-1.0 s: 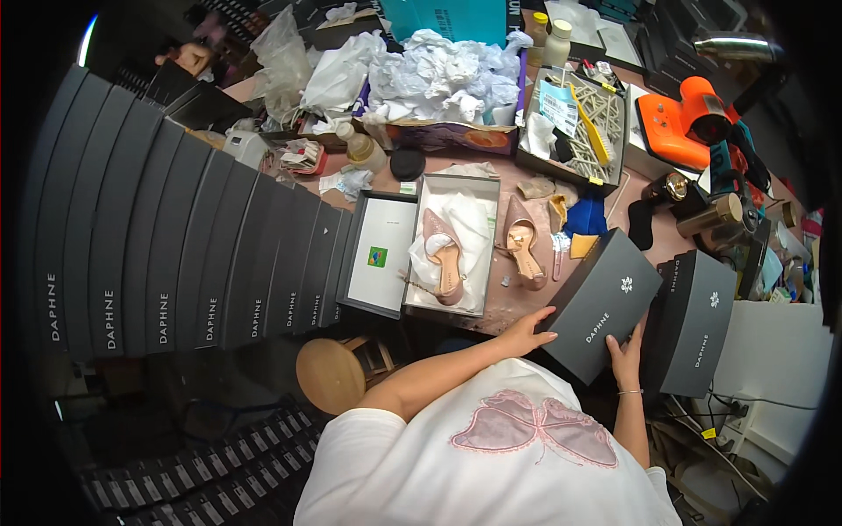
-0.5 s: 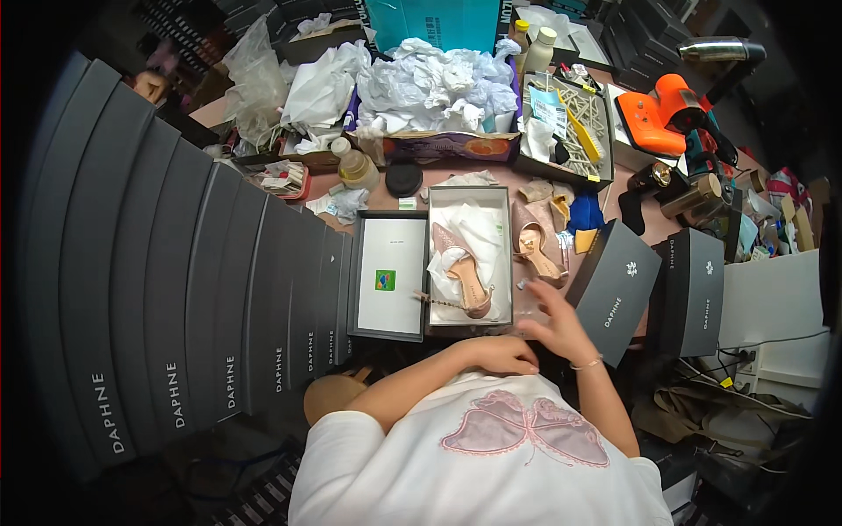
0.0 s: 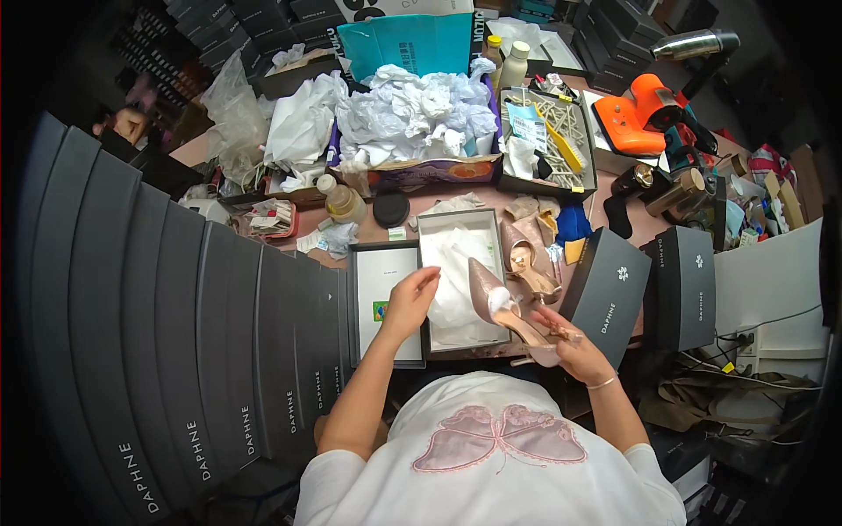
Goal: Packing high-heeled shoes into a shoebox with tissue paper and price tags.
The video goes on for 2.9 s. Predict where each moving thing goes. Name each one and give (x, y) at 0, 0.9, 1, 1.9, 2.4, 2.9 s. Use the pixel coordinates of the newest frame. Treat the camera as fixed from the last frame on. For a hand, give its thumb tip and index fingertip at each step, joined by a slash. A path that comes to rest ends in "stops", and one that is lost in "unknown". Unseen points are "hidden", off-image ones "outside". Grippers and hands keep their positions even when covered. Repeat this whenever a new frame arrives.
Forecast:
pink high-heeled shoe: (510, 313) (591, 302) (583, 319) (507, 294) (553, 277) (508, 286)
white tissue shoe bag: (454, 276) (421, 204) (404, 196) (440, 259) (488, 253) (497, 251)
left hand: (436, 282)/(437, 270) (364, 252)/(372, 254) (382, 257)/(386, 259) (406, 288)/(409, 269) (524, 340)/(550, 311) (496, 378)/(483, 327)
right hand: (554, 345)/(538, 311) (640, 337)/(596, 310) (643, 341)/(588, 317) (561, 276)/(525, 281) (509, 319)/(500, 288) (486, 285)/(478, 256)

